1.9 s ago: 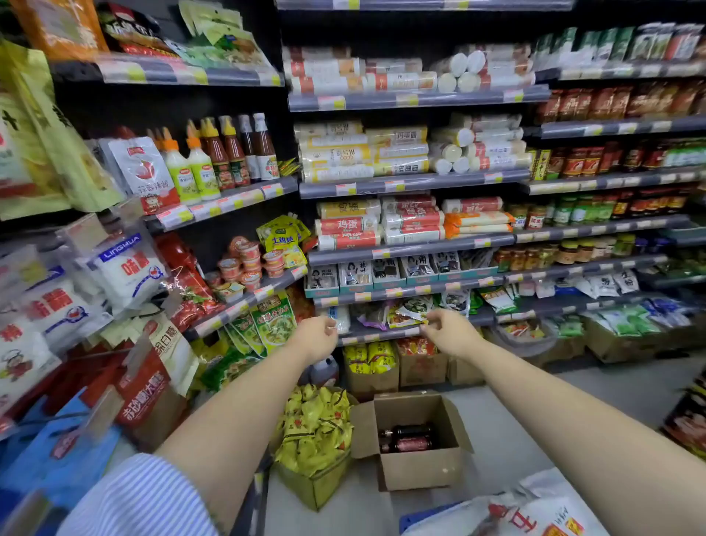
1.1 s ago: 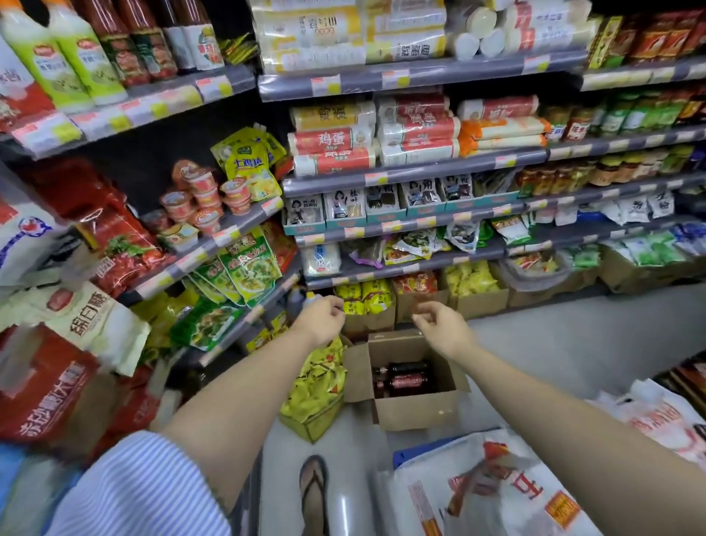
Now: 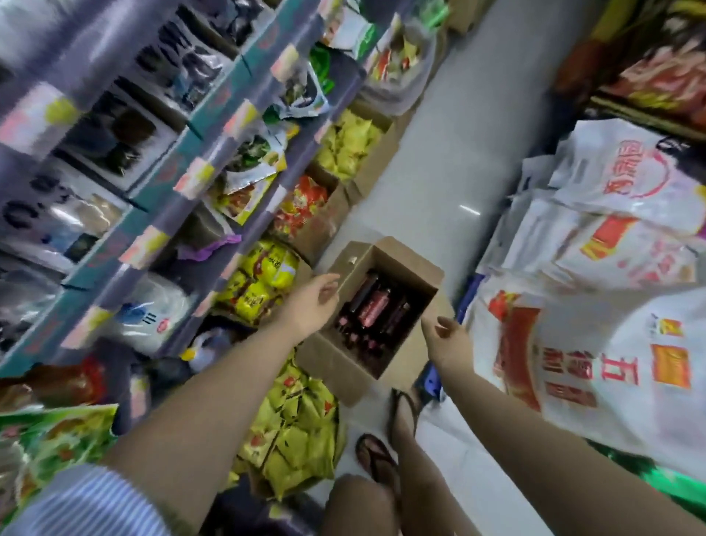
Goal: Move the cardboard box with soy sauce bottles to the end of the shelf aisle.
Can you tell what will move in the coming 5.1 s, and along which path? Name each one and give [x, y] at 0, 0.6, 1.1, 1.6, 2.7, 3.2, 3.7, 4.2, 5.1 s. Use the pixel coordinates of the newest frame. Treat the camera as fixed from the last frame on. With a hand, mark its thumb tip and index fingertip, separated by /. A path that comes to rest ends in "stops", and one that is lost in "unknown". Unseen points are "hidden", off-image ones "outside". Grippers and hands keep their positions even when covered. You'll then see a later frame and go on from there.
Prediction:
open cardboard box: [375, 320] [375, 320] [371, 324] [383, 322] [454, 270] [487, 148] outside outside outside
red-labeled soy sauce bottle: [372, 311] [372, 311] [370, 313] [379, 316] [423, 275] [455, 170] outside outside outside
red-labeled soy sauce bottle: [394, 322] [394, 322] [390, 319] [399, 315] [474, 273] [507, 161] outside outside outside
left hand: [332, 300]/[334, 281] [353, 293]/[357, 267] [346, 293]/[353, 262] [352, 300]/[354, 268] [351, 215]/[376, 120] [396, 56]/outside outside outside outside
right hand: [425, 317]/[437, 319] [400, 319]/[429, 318] [404, 329]/[414, 321] [428, 324]/[441, 294] [595, 272]/[639, 180] [652, 95]/outside outside outside outside

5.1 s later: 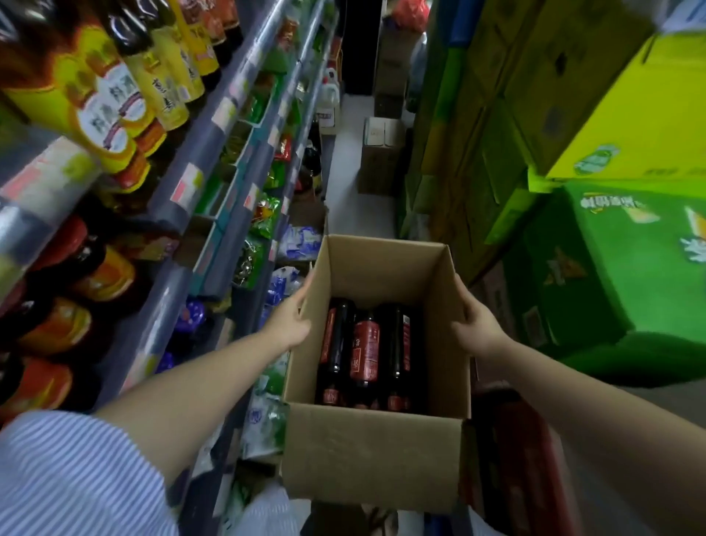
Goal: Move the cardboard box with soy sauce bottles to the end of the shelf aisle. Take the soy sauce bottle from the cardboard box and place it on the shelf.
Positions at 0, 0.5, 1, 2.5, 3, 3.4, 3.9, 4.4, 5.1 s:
open cardboard box: [378, 365] [372, 242] [374, 204] [370, 236] [370, 221] stops
red-labeled soy sauce bottle: [364, 357] [362, 263] [365, 232] [365, 250] stops
red-labeled soy sauce bottle: [398, 351] [388, 260] [386, 226] [378, 247] [379, 247] [379, 247] [379, 247] [379, 247] [379, 256]
left hand: [305, 320]/[313, 266] [320, 222]/[329, 179] [336, 193]/[339, 160] [346, 227]/[344, 209] [352, 223]/[348, 211] [365, 212]/[364, 205] [364, 234]/[366, 228] [368, 254]/[361, 249] [370, 262]/[360, 249]
right hand: [452, 322]/[454, 270] [427, 219]/[431, 185] [416, 191]/[418, 171] [395, 229]/[396, 213] [394, 222]/[398, 213] [383, 215]/[386, 211] [379, 234]/[382, 230] [375, 255]/[384, 251] [370, 263]/[382, 259]

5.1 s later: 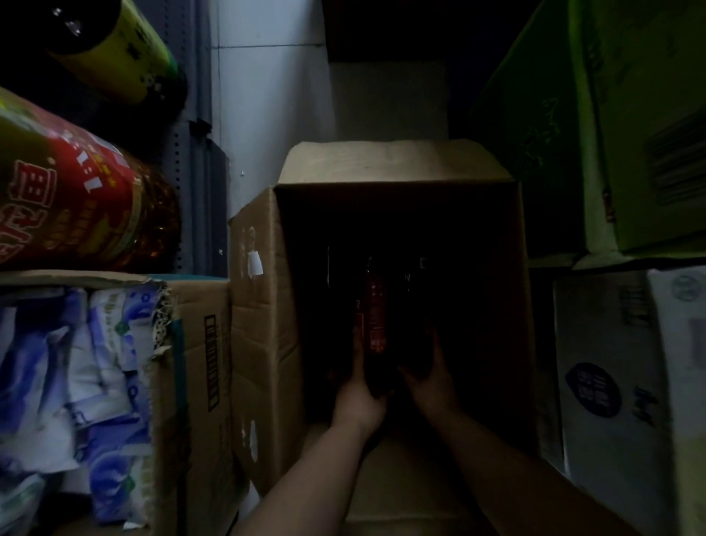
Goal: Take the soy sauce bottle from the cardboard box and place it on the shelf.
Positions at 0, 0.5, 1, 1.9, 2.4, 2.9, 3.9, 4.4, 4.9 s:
red-labeled soy sauce bottle: [376, 326] [378, 323] [359, 311] [349, 261] hidden hidden hidden hidden hidden
red-labeled soy sauce bottle: [415, 318] [422, 316] [431, 314] [477, 261] hidden hidden hidden hidden hidden
left hand: [393, 376]/[355, 324] [398, 372]/[356, 316] [379, 332]/[370, 297] [403, 253]/[380, 210] unknown
right hand: [393, 365]/[426, 328] [399, 364]/[437, 323] [412, 336]/[423, 314] [436, 245]/[453, 205] unknown

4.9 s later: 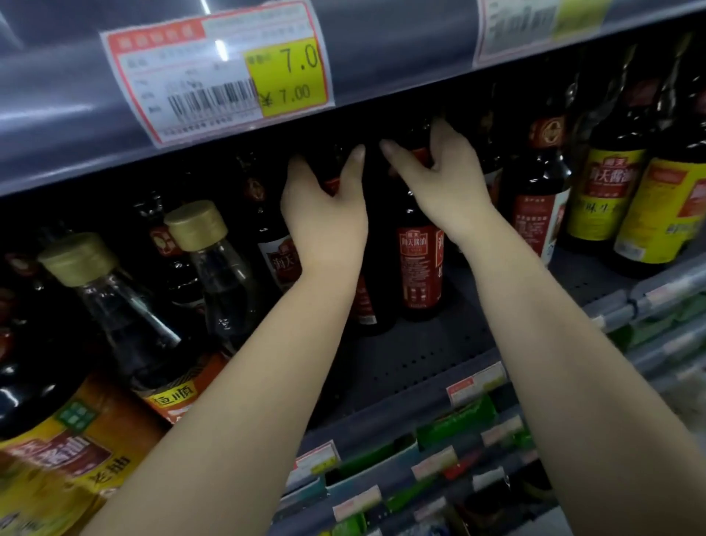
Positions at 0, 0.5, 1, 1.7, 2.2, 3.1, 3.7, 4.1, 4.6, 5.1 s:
red-labeled soy sauce bottle: [355, 260] [360, 254] [358, 245] [354, 213] [354, 211] hidden hidden hidden hidden hidden
red-labeled soy sauce bottle: [419, 234] [417, 232] [412, 228] [399, 208] [396, 208] [403, 231] stops
left hand: [354, 140]/[325, 147] [360, 137]/[317, 142] [374, 190]/[314, 142] [370, 202]/[323, 154] [377, 197]/[322, 154] outside/[682, 509] outside outside outside outside
right hand: [386, 138]/[392, 126] [381, 135]/[390, 133] [394, 190]/[408, 143] [384, 186]/[400, 135] [379, 182]/[406, 131] outside outside outside outside outside

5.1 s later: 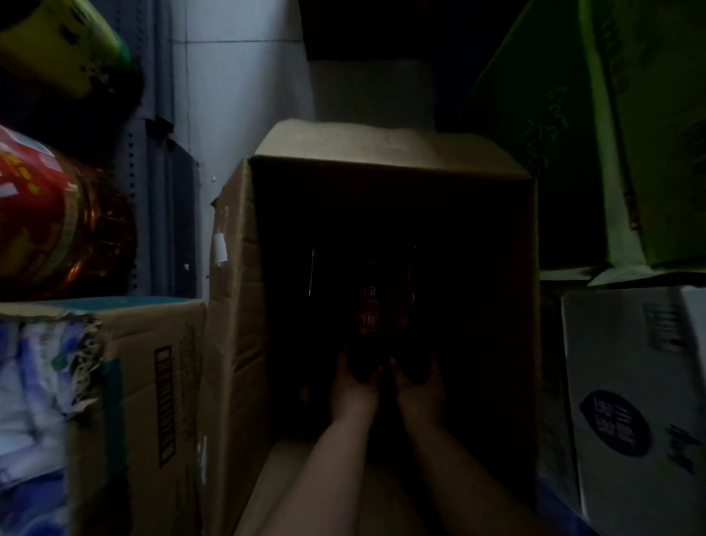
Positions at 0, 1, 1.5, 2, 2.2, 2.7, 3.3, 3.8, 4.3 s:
red-labeled soy sauce bottle: [370, 315] [367, 312] [356, 299] [346, 260] [356, 281] hidden hidden hidden hidden
red-labeled soy sauce bottle: [402, 309] [400, 319] [409, 329] [414, 279] [441, 289] hidden hidden hidden hidden
left hand: [381, 359]/[353, 341] [387, 364]/[351, 328] [387, 327]/[360, 295] [374, 270]/[360, 246] [388, 283]/[369, 251] unknown
right hand: [390, 363]/[419, 350] [388, 361]/[432, 342] [382, 343]/[402, 316] [390, 279]/[409, 258] [402, 284]/[425, 252] unknown

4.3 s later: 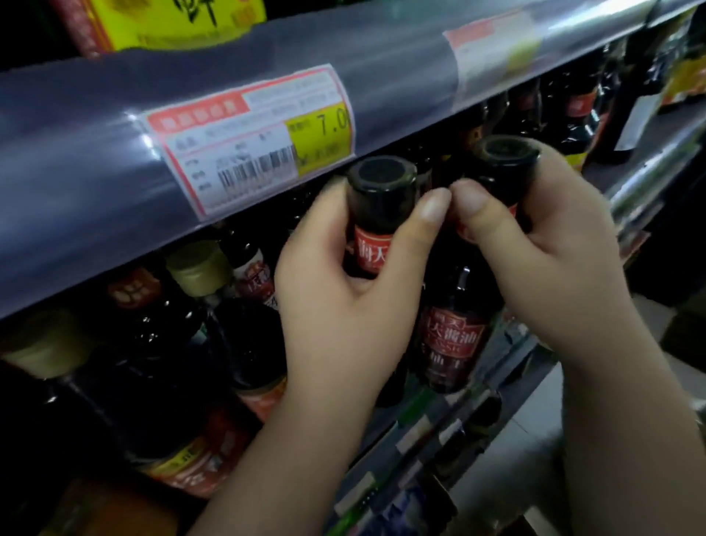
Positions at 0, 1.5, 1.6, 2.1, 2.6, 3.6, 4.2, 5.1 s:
red-labeled soy sauce bottle: [381, 287] [353, 260] [355, 260] [362, 252] [353, 248] [353, 241] [374, 302] hidden
red-labeled soy sauce bottle: [466, 282] [377, 242] [379, 243] [375, 233] [370, 229] [375, 230] [375, 230] hidden
left hand: [429, 191]/[423, 183] [344, 183]/[339, 182] [351, 186]/[337, 184] [366, 179]/[333, 177] [355, 187]/[310, 173] [382, 227]/[322, 188] [560, 432]/[565, 405] outside
right hand: [454, 179]/[455, 171] [362, 159]/[355, 151] [368, 167]/[366, 149] [376, 179]/[363, 159] [369, 176]/[357, 154] [422, 204]/[425, 171] [658, 467]/[679, 436] outside

